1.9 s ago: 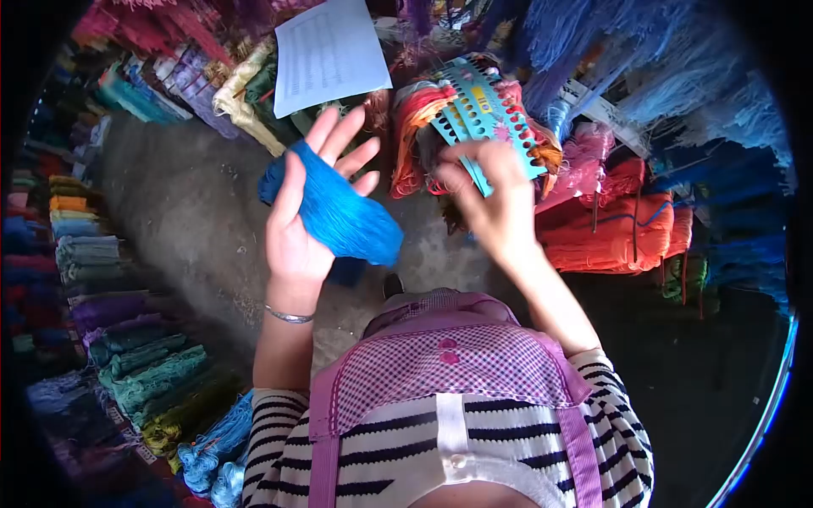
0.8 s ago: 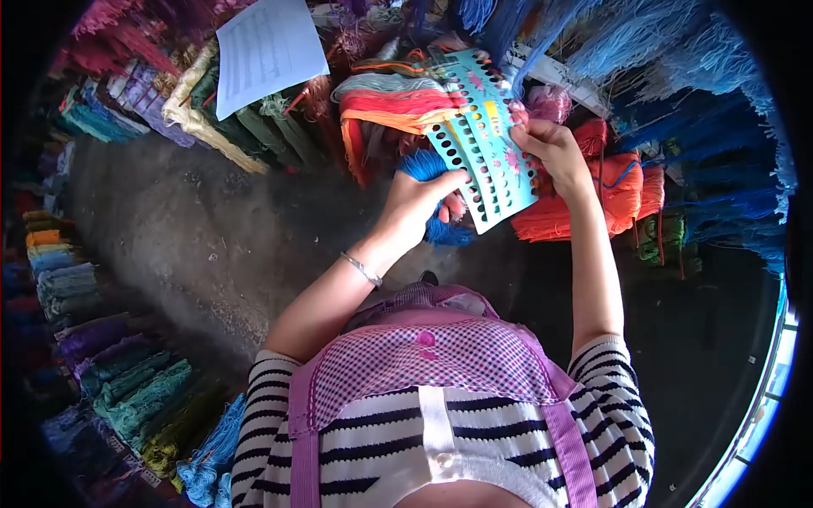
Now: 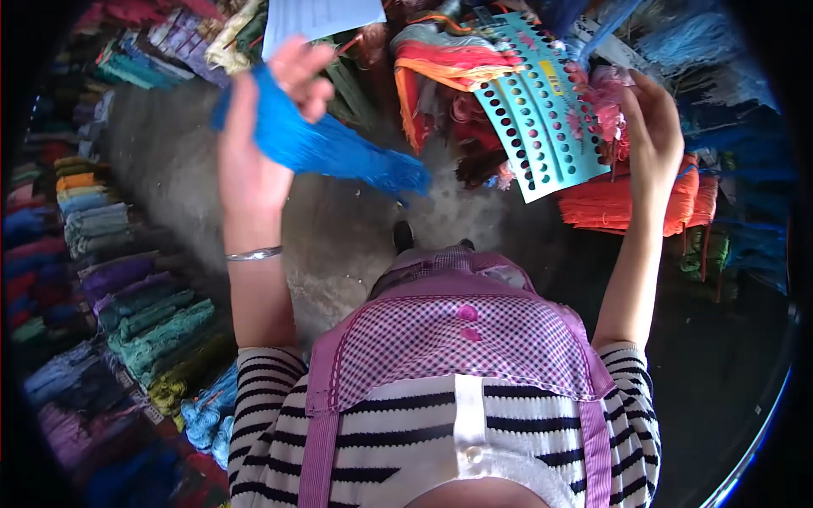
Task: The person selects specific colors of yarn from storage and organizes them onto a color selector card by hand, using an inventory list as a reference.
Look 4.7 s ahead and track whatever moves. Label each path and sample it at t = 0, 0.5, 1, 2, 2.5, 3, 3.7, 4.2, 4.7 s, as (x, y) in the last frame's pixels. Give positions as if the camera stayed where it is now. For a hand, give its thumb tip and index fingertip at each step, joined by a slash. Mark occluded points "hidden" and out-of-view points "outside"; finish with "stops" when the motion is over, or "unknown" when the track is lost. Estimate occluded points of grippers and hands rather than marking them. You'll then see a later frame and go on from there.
large blue yarn skein: (305, 140) (309, 151) (362, 171) (325, 151) (325, 155) (322, 156) (336, 179) (307, 167) (304, 173)
left hand: (247, 73)/(311, 48) (265, 114)/(336, 81) (321, 116)/(407, 102) (380, 143)/(395, 130) (376, 149)/(388, 135) (330, 134)/(393, 121) (289, 114)/(389, 116) (347, 153)/(371, 140) (356, 170)/(356, 160)
right hand: (625, 95)/(629, 77) (417, 153)/(406, 132) (394, 154)/(385, 145) (409, 159)/(403, 150) (423, 158)/(411, 149) (399, 157)/(386, 153) (429, 132)/(413, 130) (391, 173)/(378, 159) (393, 177)/(387, 164)

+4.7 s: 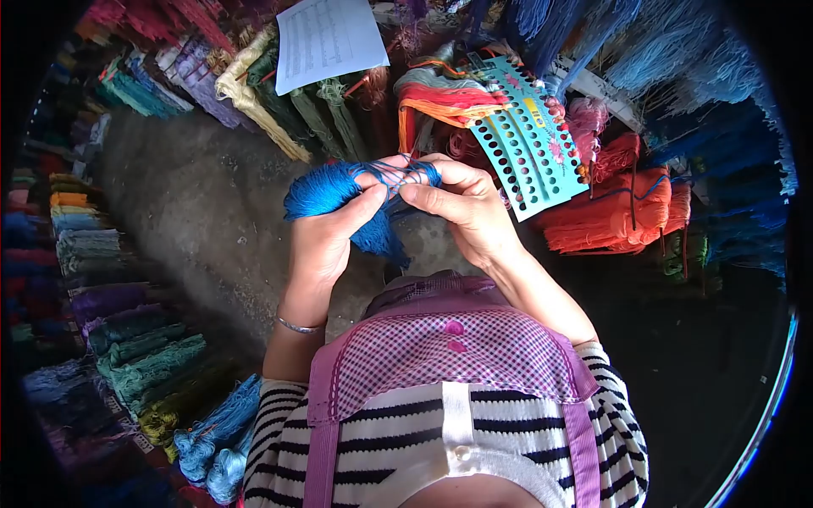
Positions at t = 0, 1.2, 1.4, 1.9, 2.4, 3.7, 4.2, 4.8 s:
large blue yarn skein: (335, 190) (329, 183) (365, 194) (335, 185) (332, 188) (323, 196) (332, 191) (325, 195)
left hand: (380, 190)/(382, 181) (353, 170)/(379, 155) (349, 168)/(394, 147) (359, 161)/(376, 155) (361, 168)/(382, 160) (357, 182)/(369, 172) (362, 180)/(382, 172) (364, 185)/(373, 167)
right hand: (413, 196)/(408, 185) (419, 159)/(401, 161) (399, 172)/(386, 175) (412, 179)/(403, 170) (399, 187)/(386, 181) (394, 205)/(384, 195) (394, 192)/(384, 187) (394, 197)/(383, 189)

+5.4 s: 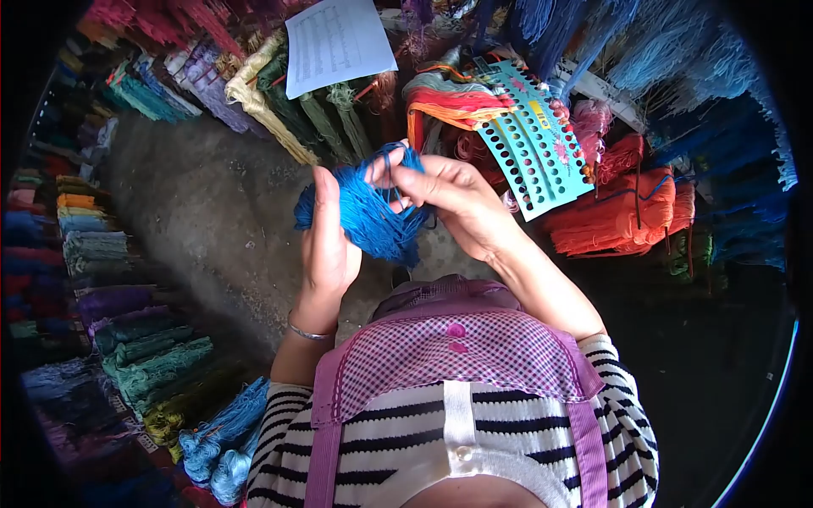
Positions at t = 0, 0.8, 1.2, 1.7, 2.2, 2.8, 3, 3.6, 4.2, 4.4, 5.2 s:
large blue yarn skein: (362, 211) (367, 204) (358, 207) (357, 203) (346, 189) (338, 189) (333, 191) (337, 191) (340, 193) (334, 193) (394, 225)
left hand: (316, 168)/(389, 157) (364, 173)/(390, 161) (351, 166)/(377, 158) (339, 156)/(392, 154) (360, 165)/(392, 153) (360, 183)/(381, 165) (374, 183)/(386, 163) (375, 184)/(384, 161) (367, 178)/(375, 165) (367, 175)/(384, 165) (393, 184)/(418, 174)
right hand: (410, 174)/(388, 180) (401, 189)/(389, 180) (416, 167)/(401, 165) (404, 189)/(395, 185) (407, 176)/(393, 171) (407, 182)/(395, 172) (410, 188)/(396, 174) (403, 189)/(391, 177) (399, 200)/(390, 178) (420, 168)/(401, 161) (454, 201)/(437, 187)

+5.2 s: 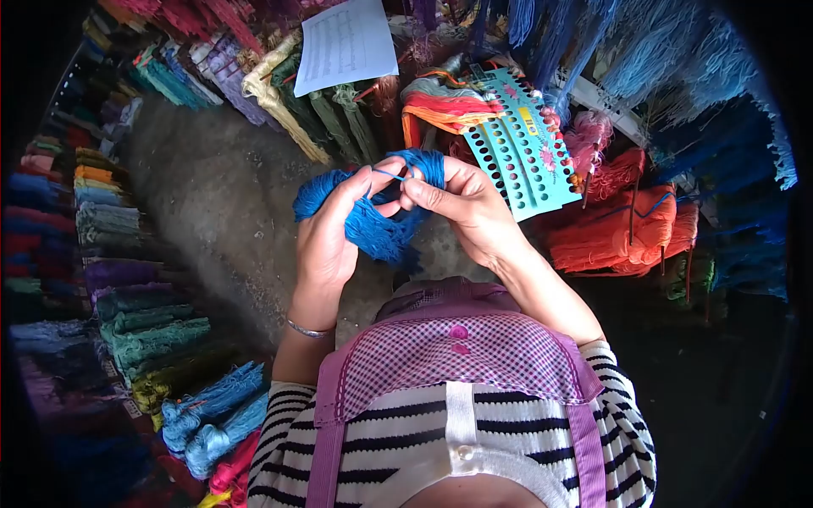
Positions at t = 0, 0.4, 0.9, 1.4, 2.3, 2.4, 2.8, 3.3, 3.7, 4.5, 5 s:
large blue yarn skein: (356, 213) (376, 219) (317, 188) (296, 163) (297, 192) (308, 203) (325, 206) (245, 169) (445, 179) (414, 153) (439, 165)
thin blue yarn bundle: hidden hidden hidden hidden (446, 208) (511, 230) (635, 303) (622, 217) (533, 209) (490, 124) (496, 135)
left hand: (360, 176)/(386, 169) (378, 183)/(405, 177) (283, 149)/(357, 148) (320, 152)/(328, 145) (221, 147)/(217, 173) (227, 154)/(221, 176) (229, 159)/(223, 175) (256, 146)/(287, 134) (495, 212)/(493, 226) (460, 141)/(473, 139) (476, 146)/(484, 137)
right hand: (411, 194)/(398, 180) (415, 204)/(402, 189) (341, 178)/(338, 174) (346, 164)/(345, 151) (500, 206)/(505, 210) (597, 226)/(596, 239) (769, 329)/(769, 339) (607, 194)/(617, 189) (537, 218)/(547, 213) (485, 133)/(483, 126) (491, 141)/(489, 129)

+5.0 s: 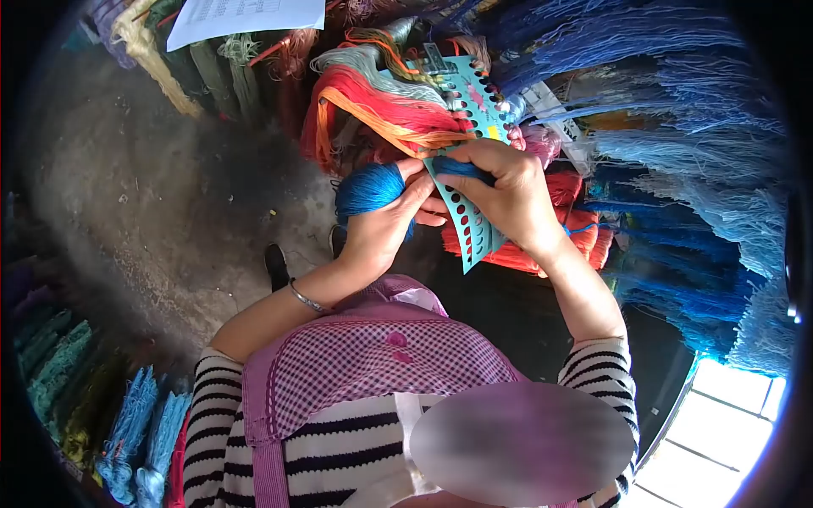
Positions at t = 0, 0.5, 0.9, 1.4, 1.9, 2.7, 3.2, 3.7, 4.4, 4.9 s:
large blue yarn skein: (371, 190) (364, 193) (356, 180) (311, 196) (343, 193) (259, 220) (267, 209) (324, 177) (296, 196) (352, 180)
thin blue yarn bundle: (460, 169) (456, 156) (448, 161) (419, 171) (431, 175) (414, 194) (418, 181) (418, 176) (405, 181) (424, 178)
left hand: (431, 178)/(438, 159) (424, 181)/(435, 166) (417, 174)/(427, 170) (357, 186)/(359, 175) (405, 191)/(432, 168) (298, 202)/(297, 190) (333, 177)/(353, 177) (363, 152)/(381, 175) (346, 195)/(348, 204) (403, 174)/(400, 184)
right hand: (452, 176)/(455, 158) (456, 171)/(451, 155) (451, 170)/(446, 156) (434, 195)/(440, 148) (453, 170)/(451, 140) (460, 189)/(435, 176) (445, 185)/(438, 168) (440, 188)/(433, 165) (434, 183)/(421, 169) (438, 187)/(424, 153)

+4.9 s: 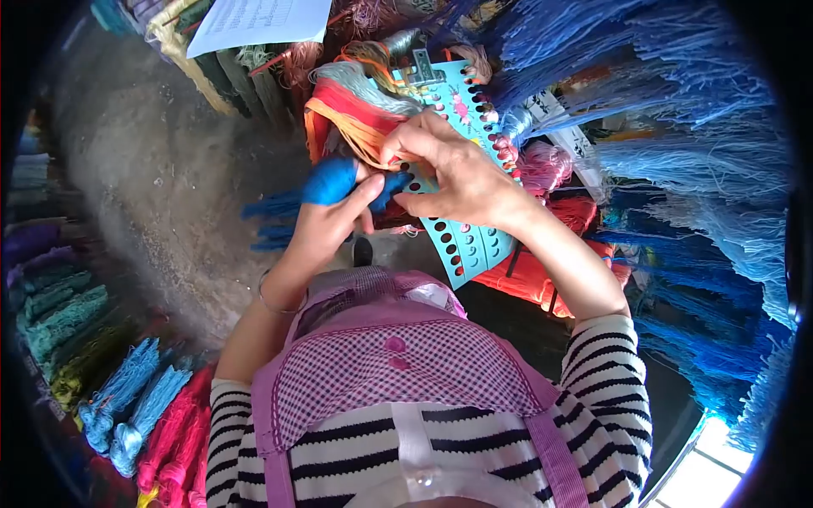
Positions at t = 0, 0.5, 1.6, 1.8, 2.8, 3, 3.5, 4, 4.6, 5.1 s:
large blue yarn skein: (327, 184) (323, 188) (232, 291) (232, 288) (262, 320) (236, 298) (236, 276) (235, 268) (257, 288) (258, 301)
turquoise color selector card with yarn: (462, 170) (463, 179) (470, 216) stops
thin blue yarn bundle: (391, 185) (379, 204) stops
left hand: (377, 182)/(376, 192) (355, 201)/(369, 193) (281, 290)/(312, 273) (284, 277)/(305, 266) (258, 326)/(330, 257) (287, 278)/(314, 266) (302, 272)/(323, 263) (306, 270)/(320, 253) (345, 361)/(342, 234) (197, 314)/(333, 234)
right hand: (409, 197)/(391, 160) (402, 215)/(390, 185) (318, 320)/(307, 307) (325, 328)/(311, 317) (316, 310)/(308, 297) (327, 322)/(323, 305) (341, 297)/(336, 284) (338, 276)/(332, 261) (323, 282)/(314, 273) (331, 284)/(321, 269)

